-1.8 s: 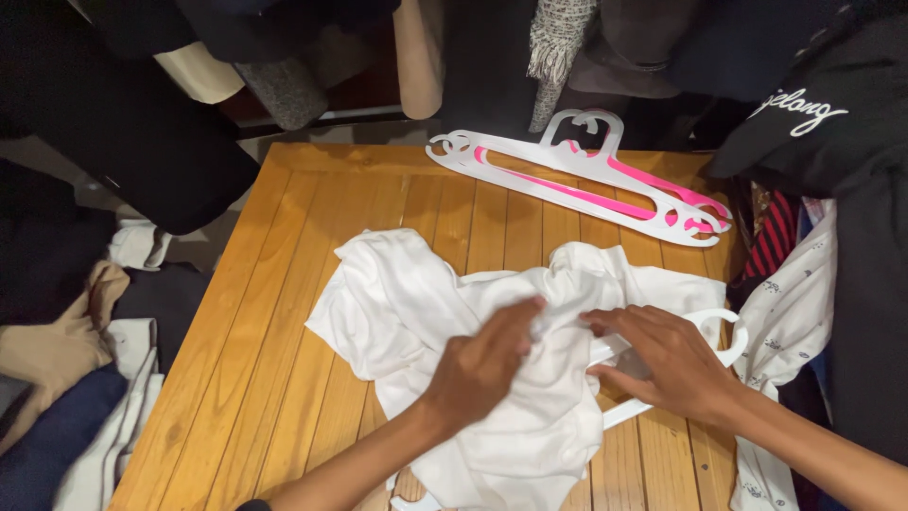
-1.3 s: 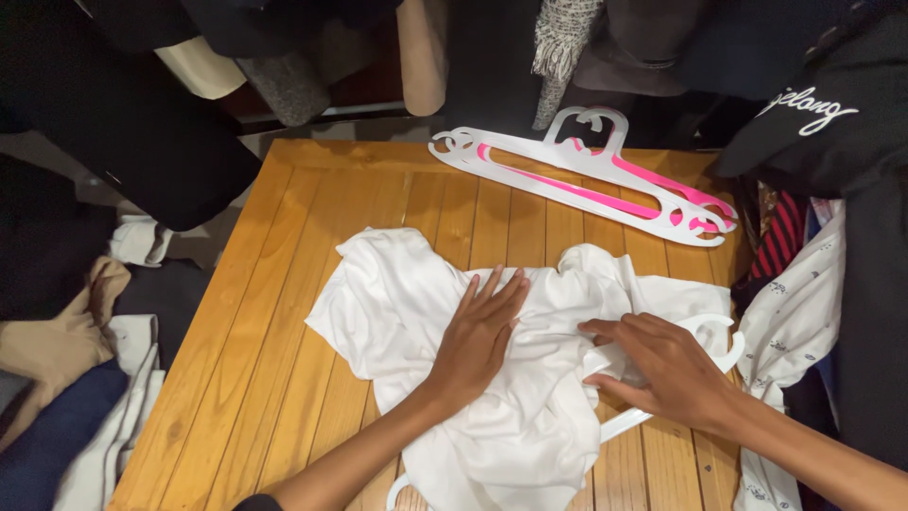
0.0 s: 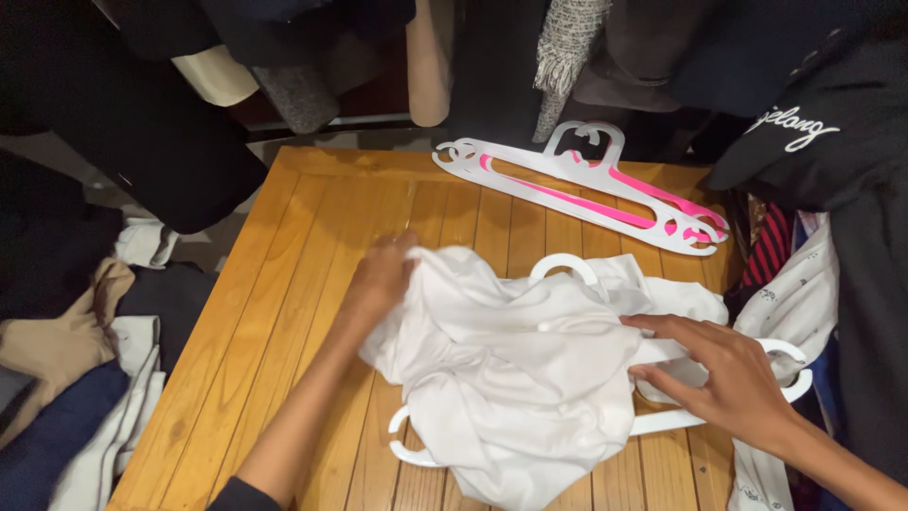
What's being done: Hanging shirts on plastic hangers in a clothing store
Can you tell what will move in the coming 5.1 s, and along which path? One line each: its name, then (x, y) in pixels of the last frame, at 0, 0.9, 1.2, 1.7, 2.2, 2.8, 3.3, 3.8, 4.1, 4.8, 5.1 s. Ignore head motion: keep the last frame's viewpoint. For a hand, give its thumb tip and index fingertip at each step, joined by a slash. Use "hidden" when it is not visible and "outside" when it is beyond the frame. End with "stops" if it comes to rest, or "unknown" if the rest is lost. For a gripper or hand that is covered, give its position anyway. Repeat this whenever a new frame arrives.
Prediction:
white T-shirt: (522, 362) (526, 317) (521, 310) (514, 307) (527, 319) (527, 335) (542, 355) (540, 364) (541, 365) (536, 363) (534, 359)
white plastic hanger: (603, 376) (599, 364) (596, 349) (589, 333) (602, 335) (600, 345) (599, 346) (603, 340) (603, 339) (596, 340) (593, 345)
left hand: (410, 258)/(415, 236) (444, 358)/(450, 352) (398, 323)/(393, 319) (365, 335)/(361, 333) (476, 403)/(482, 410) (504, 392)/(500, 398) (561, 483)/(566, 473) (437, 335)/(424, 317) (419, 333)/(414, 315) (539, 384)/(544, 333) (566, 371)/(582, 323)
right hand: (638, 370)/(629, 323) (627, 362)/(639, 306) (637, 350)/(652, 298) (648, 336)/(667, 291) (646, 338)/(667, 297) (637, 349)/(656, 303) (637, 355)/(650, 309) (647, 348)/(662, 302) (647, 347)/(663, 300) (640, 351)/(654, 305) (638, 357)/(646, 310)

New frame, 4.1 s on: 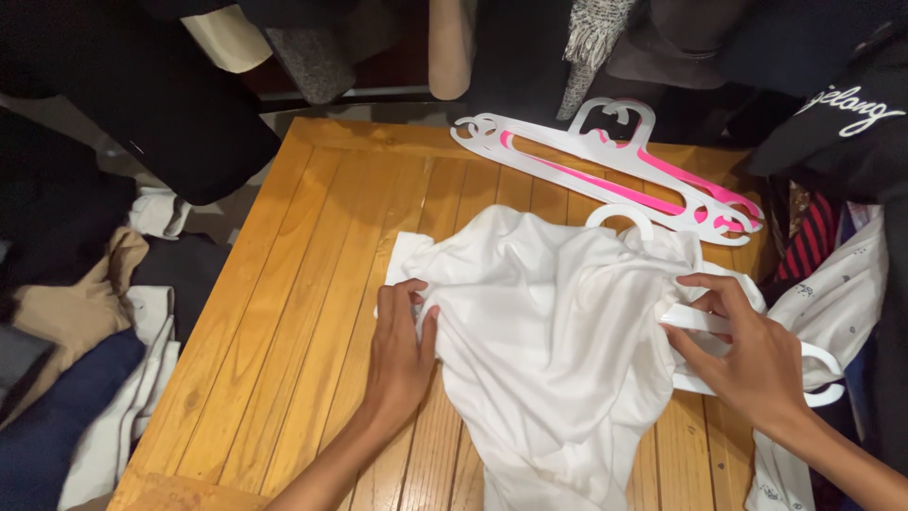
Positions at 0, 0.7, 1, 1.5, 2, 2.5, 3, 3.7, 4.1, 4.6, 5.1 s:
white plastic hanger: (621, 324) (614, 324) (611, 329) (608, 332) (623, 320) (617, 325) (626, 314) (623, 310) (623, 311) (608, 324) (601, 331)
left hand: (431, 310)/(427, 292) (554, 367)/(562, 316) (582, 355)/(602, 306) (588, 379)/(610, 344) (525, 347)/(558, 331) (462, 307)/(472, 292) (460, 323)/(479, 310) (427, 299)/(431, 289) (385, 263)/(393, 283) (499, 317)/(484, 273) (533, 318)/(545, 309)
right hand: (668, 333)/(687, 285) (660, 337)/(677, 291) (657, 343)/(669, 295) (657, 347)/(671, 293) (677, 333)/(695, 280) (672, 343)/(685, 284) (686, 332)/(706, 281) (686, 332)/(708, 282) (689, 333)/(711, 282) (666, 342)/(684, 291) (660, 350)/(679, 296)

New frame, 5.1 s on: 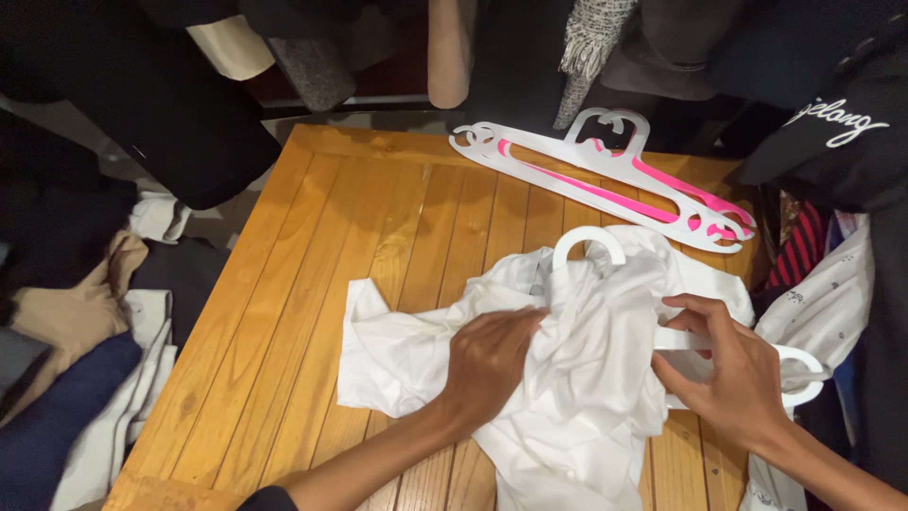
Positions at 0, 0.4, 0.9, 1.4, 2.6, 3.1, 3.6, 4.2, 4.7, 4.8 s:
white T-shirt: (556, 369) (559, 372) (558, 368) (586, 342) (581, 360) (567, 378) (565, 378) (567, 370) (570, 367) (561, 367)
white plastic hanger: (599, 341) (600, 338) (601, 329) (624, 292) (605, 318) (583, 357) (580, 365) (546, 350) (489, 332) (485, 329)
left hand: (531, 327)/(543, 319) (530, 324)/(550, 314) (600, 411)/(615, 413) (461, 247)/(467, 261) (489, 325)/(491, 309) (468, 366)/(474, 340) (471, 375)/(479, 346) (443, 350)/(450, 329) (400, 323)/(406, 310) (396, 321)/(399, 303)
right hand: (658, 360)/(676, 306) (665, 357)/(680, 300) (670, 353)/(695, 299) (718, 334)/(750, 287) (697, 360)/(695, 302) (696, 334)/(685, 330) (645, 381)/(643, 351) (730, 318)/(721, 314) (797, 306)/(734, 307) (774, 322)/(710, 315)

